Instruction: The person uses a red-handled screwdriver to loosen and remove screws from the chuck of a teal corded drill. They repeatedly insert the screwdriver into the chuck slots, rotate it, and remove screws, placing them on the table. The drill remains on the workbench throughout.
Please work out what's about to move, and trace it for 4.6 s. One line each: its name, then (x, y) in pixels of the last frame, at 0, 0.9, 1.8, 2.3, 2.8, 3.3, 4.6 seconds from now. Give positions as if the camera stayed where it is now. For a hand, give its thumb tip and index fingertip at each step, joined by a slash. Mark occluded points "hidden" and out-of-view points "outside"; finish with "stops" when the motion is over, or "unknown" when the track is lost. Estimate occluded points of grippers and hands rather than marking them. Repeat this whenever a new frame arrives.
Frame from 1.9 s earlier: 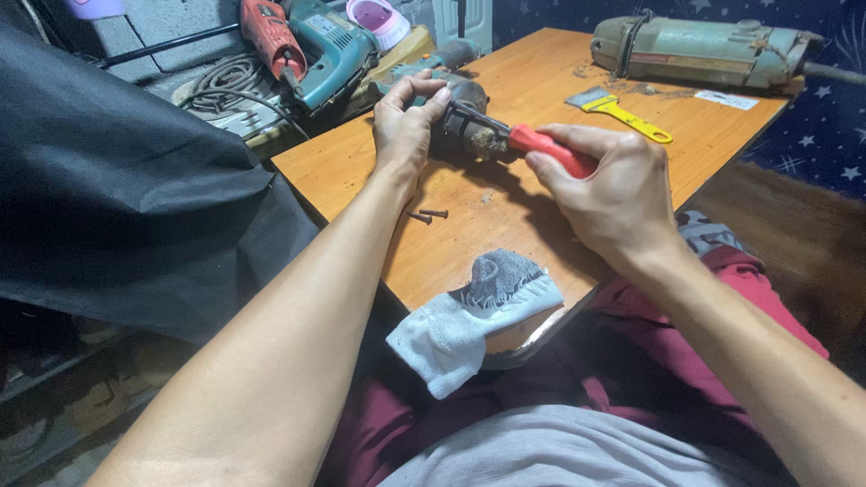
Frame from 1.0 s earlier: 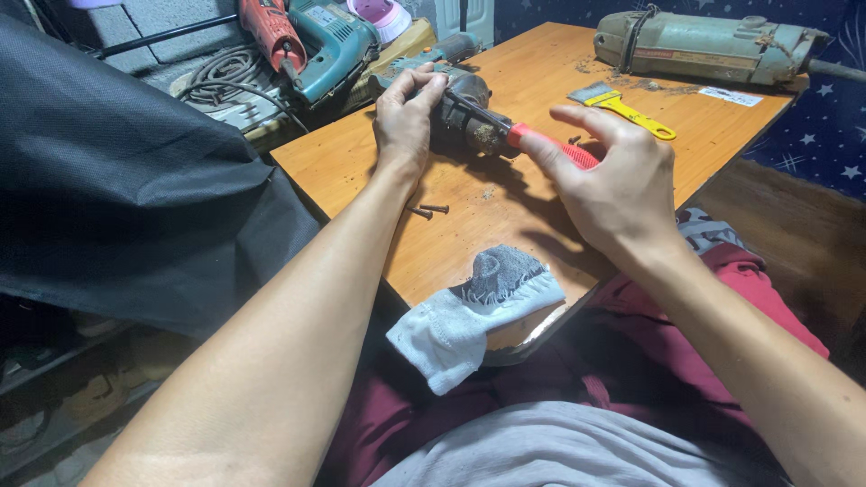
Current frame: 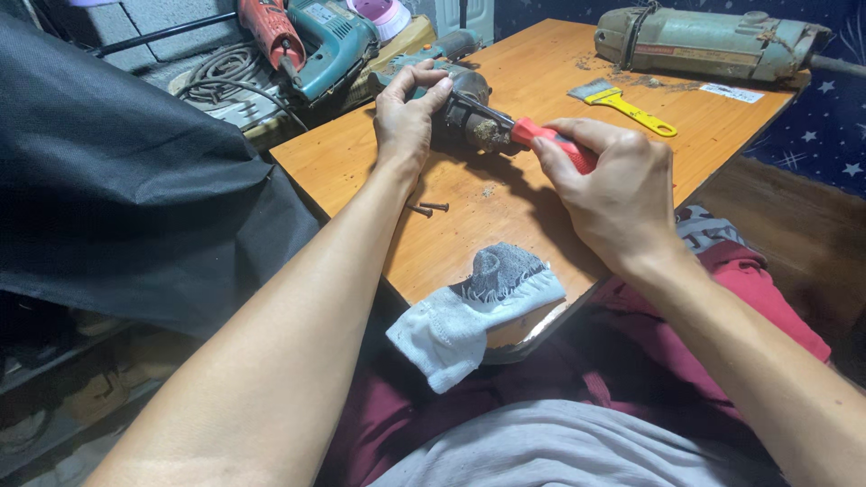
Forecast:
red-handled screwdriver: (532, 134) (534, 131) (533, 133) (536, 133) (543, 127) (544, 120) (538, 122)
right hand: (538, 140)/(548, 127) (533, 130)/(561, 104) (553, 140)/(556, 138) (556, 126)/(555, 144) (573, 107)/(566, 147) (571, 118)/(571, 123) (551, 121)/(564, 113)

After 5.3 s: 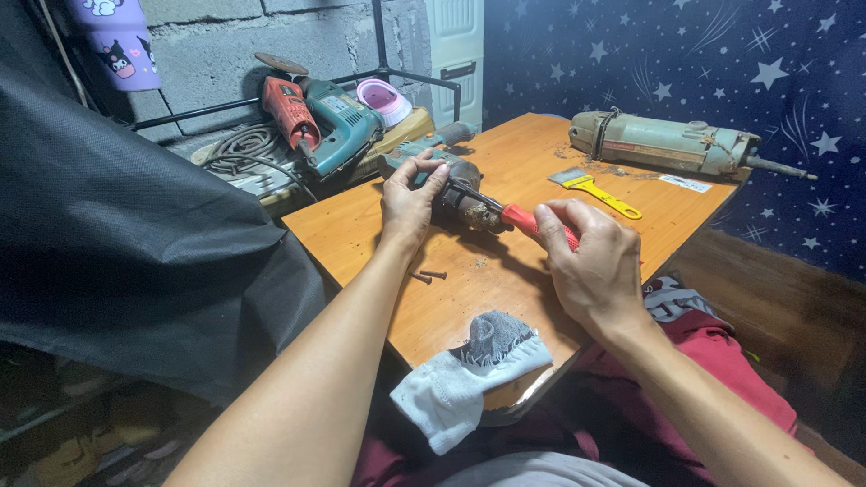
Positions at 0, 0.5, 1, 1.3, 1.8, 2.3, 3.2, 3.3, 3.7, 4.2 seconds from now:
left hand: (447, 168)/(444, 166) (446, 169)/(444, 167) (447, 170)/(445, 167) (448, 172)/(444, 167) (448, 173)/(444, 167) (444, 168)/(443, 167) (449, 175)/(445, 167) (444, 168)/(445, 165) (449, 190)/(445, 167) (448, 187)/(445, 165)
right hand: (541, 209)/(543, 211) (518, 227)/(543, 204) (523, 233)/(531, 202) (534, 219)/(540, 220) (533, 224)/(539, 222) (524, 217)/(546, 200) (542, 221)/(549, 217) (544, 220)/(551, 218) (547, 221)/(553, 219) (542, 231)/(555, 219)

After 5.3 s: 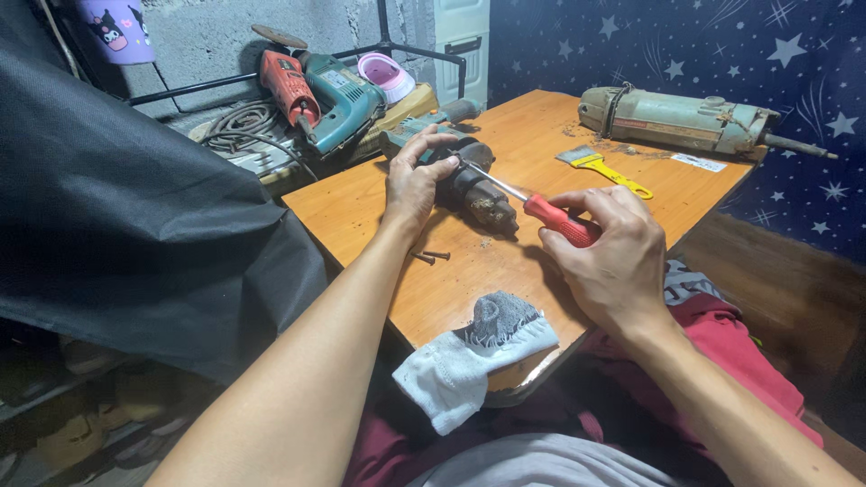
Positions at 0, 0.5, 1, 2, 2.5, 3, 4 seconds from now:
red-handled screwdriver: (540, 208) (543, 194) (557, 216) stops
teal corded drill with rusty chuck: (461, 154) (459, 155) (455, 154) (445, 144) stops
left hand: (456, 162)/(456, 138) (445, 165)/(442, 142) (447, 164)/(444, 155) stops
right hand: (545, 229)/(555, 203) (544, 193)/(564, 202) (485, 167)/(493, 168) (460, 165)/(472, 159) (463, 163)/(473, 163) (462, 159)/(476, 164) (471, 158)/(480, 156)

